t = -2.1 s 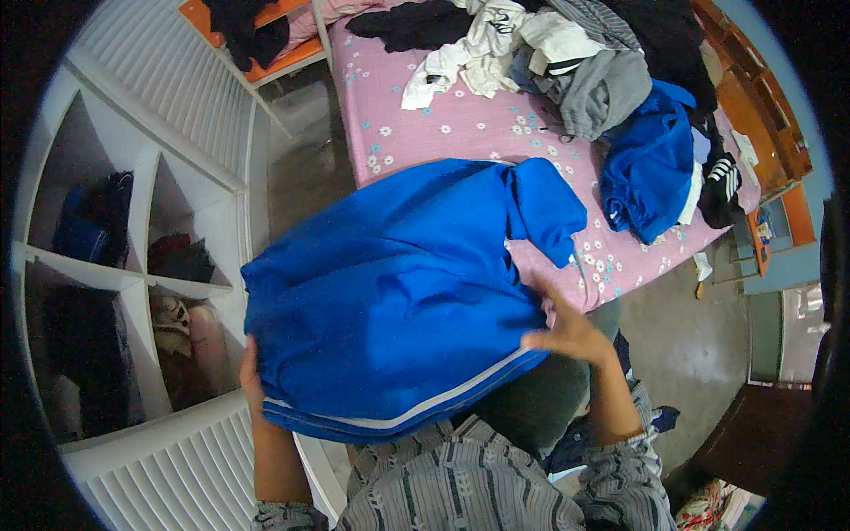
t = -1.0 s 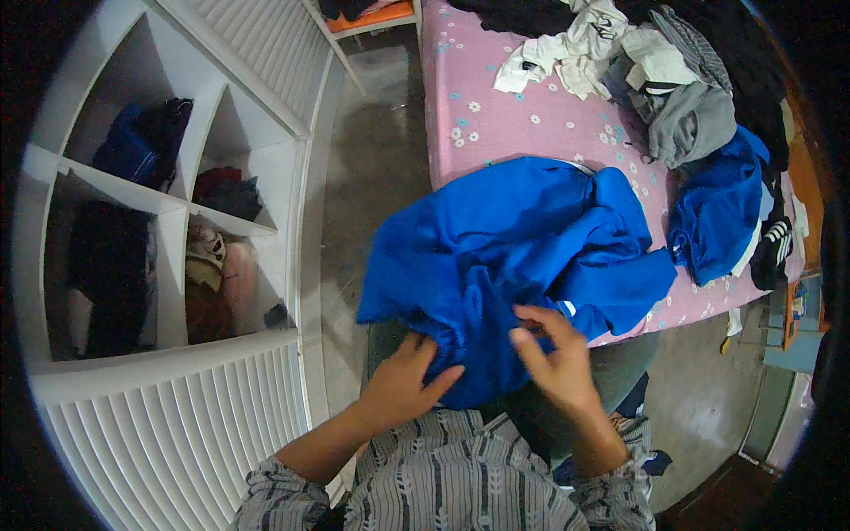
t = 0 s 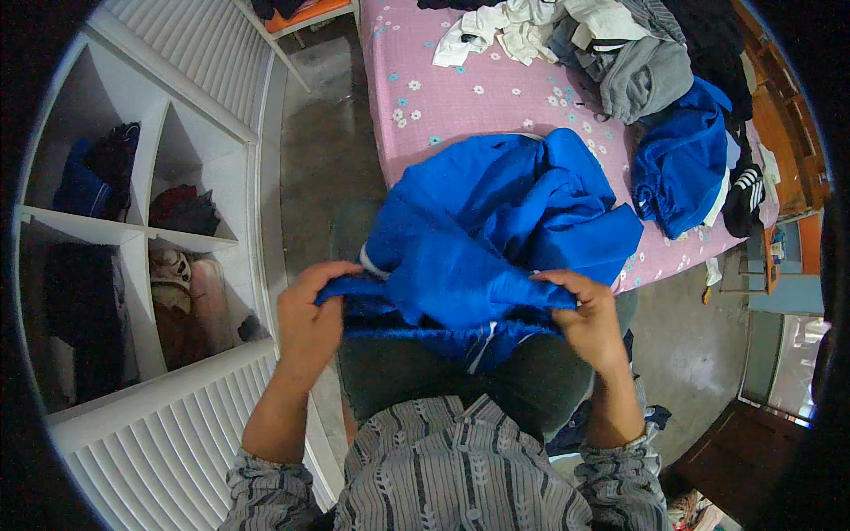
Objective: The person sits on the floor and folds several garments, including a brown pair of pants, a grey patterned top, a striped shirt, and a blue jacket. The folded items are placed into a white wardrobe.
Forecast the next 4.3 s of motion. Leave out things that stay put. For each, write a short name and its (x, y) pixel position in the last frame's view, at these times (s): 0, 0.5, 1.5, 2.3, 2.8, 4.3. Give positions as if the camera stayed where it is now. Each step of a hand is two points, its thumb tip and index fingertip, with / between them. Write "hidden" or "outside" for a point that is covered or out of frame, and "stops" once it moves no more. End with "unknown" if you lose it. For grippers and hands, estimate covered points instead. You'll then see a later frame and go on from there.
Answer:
blue track pants with white stripes: (491, 239) (499, 247) (504, 263) (496, 262) (507, 264) (503, 260)
left hand: (329, 302)/(351, 267) (375, 336)/(400, 309) (407, 323)/(404, 310) (387, 325)/(390, 316) (426, 374)/(453, 317) (419, 339)/(426, 262)
right hand: (552, 307)/(540, 275) (527, 339)/(500, 303) (511, 345)/(510, 317) (564, 303)/(568, 295) (529, 311)/(553, 329) (504, 353)/(486, 315)

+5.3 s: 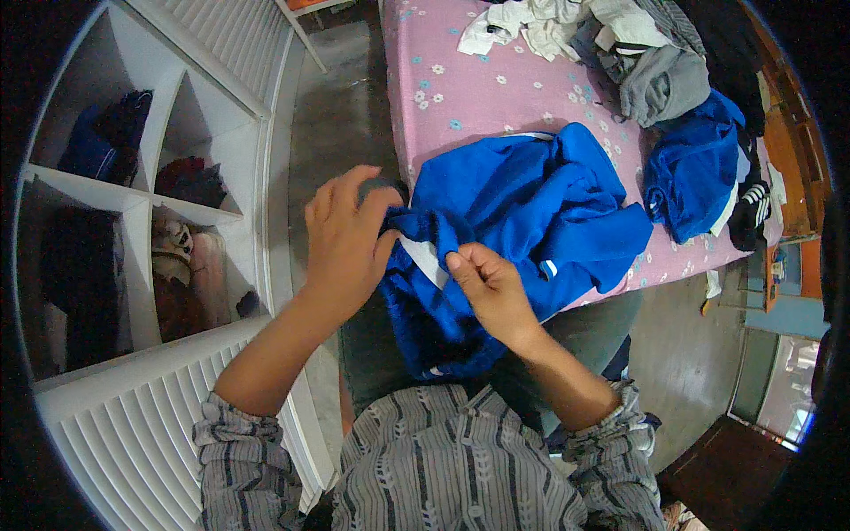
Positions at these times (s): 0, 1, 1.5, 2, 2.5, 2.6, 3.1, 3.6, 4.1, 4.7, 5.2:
left hand: (381, 231)/(389, 203) (428, 247)/(415, 235) (428, 259)/(416, 241) (426, 274)/(420, 254) (410, 243)/(415, 248) (397, 230)/(403, 236) (429, 201)/(432, 208) (470, 224)/(458, 230) (438, 268)/(452, 245) (435, 252)/(447, 255) (430, 251)/(443, 252)
right hand: (449, 264)/(447, 274) (486, 304)/(483, 292) (487, 305)/(481, 296) (508, 302)/(502, 301) (469, 279)/(462, 259) (489, 284)/(480, 264) (462, 279)/(472, 251) (512, 285)/(512, 261) (520, 300)/(516, 267) (481, 287)/(491, 262) (476, 275)/(473, 241)

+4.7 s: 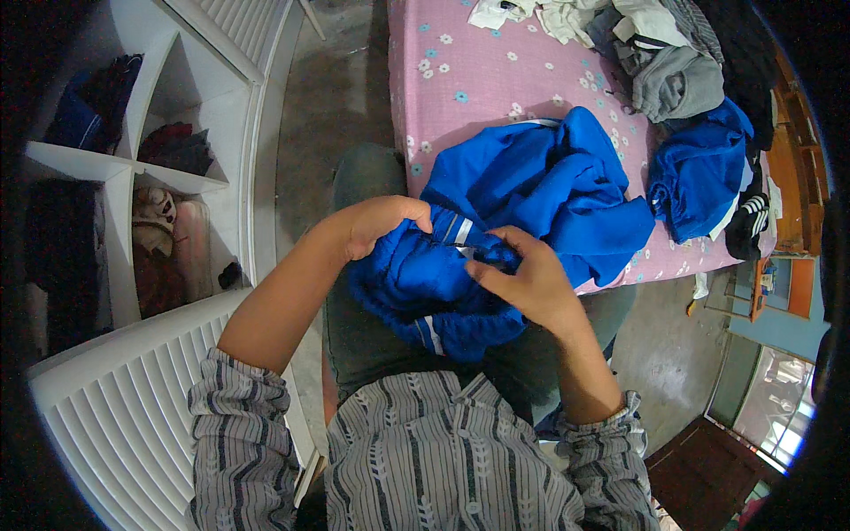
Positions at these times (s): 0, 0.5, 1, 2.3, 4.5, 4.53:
left hand: (431, 230)/(443, 233) (427, 228)/(439, 230) (425, 224)/(436, 227) (436, 259)/(441, 243) (414, 232)/(423, 218) (415, 233)/(423, 217)
right hand: (479, 271)/(490, 245) (474, 258)/(474, 221) (477, 274)/(464, 259) (470, 260)/(470, 228) (481, 273)/(474, 257) (477, 273)/(474, 259)

